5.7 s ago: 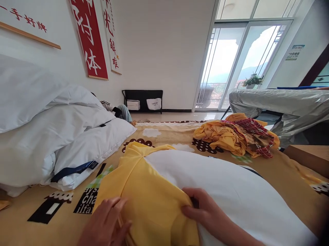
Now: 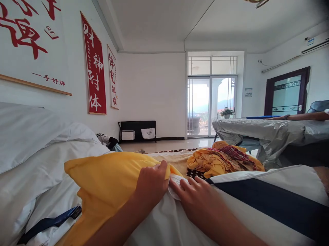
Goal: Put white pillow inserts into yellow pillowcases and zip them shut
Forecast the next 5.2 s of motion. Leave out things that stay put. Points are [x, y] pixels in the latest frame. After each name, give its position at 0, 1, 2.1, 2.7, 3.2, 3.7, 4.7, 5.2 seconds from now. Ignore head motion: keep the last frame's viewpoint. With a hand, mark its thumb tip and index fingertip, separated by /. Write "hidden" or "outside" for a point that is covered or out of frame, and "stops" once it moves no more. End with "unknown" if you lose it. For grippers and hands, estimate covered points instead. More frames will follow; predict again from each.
white pillow insert with navy stripe: [221, 212] [224, 209] [219, 211] [221, 216] [212, 211] [211, 209] [210, 205] [213, 205]
yellow pillowcase: [111, 188] [110, 188] [113, 193] [113, 200] [119, 189] [122, 189] [120, 193] [123, 188]
left hand: [161, 175]/[163, 174] [169, 173]/[173, 165] [166, 180]/[169, 179] [168, 207]/[169, 210] [90, 176]/[90, 175] [95, 160]/[89, 170] [86, 160]/[81, 163] [85, 166]/[89, 162]
right hand: [185, 191]/[172, 182] [181, 189]/[177, 192] [180, 180]/[177, 180] [167, 170]/[164, 152] [169, 168]/[174, 172] [175, 169]/[179, 169] [152, 170]/[155, 170] [160, 151]/[171, 158]

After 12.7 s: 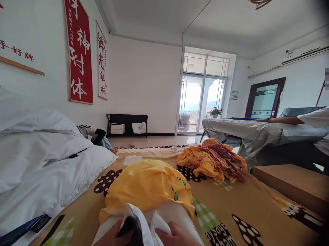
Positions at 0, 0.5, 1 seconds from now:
white pillow insert with navy stripe: [148, 222] [144, 227] [147, 237]
right hand: [159, 223]/[163, 232] [161, 218]/[165, 230] [161, 232]/[167, 240]

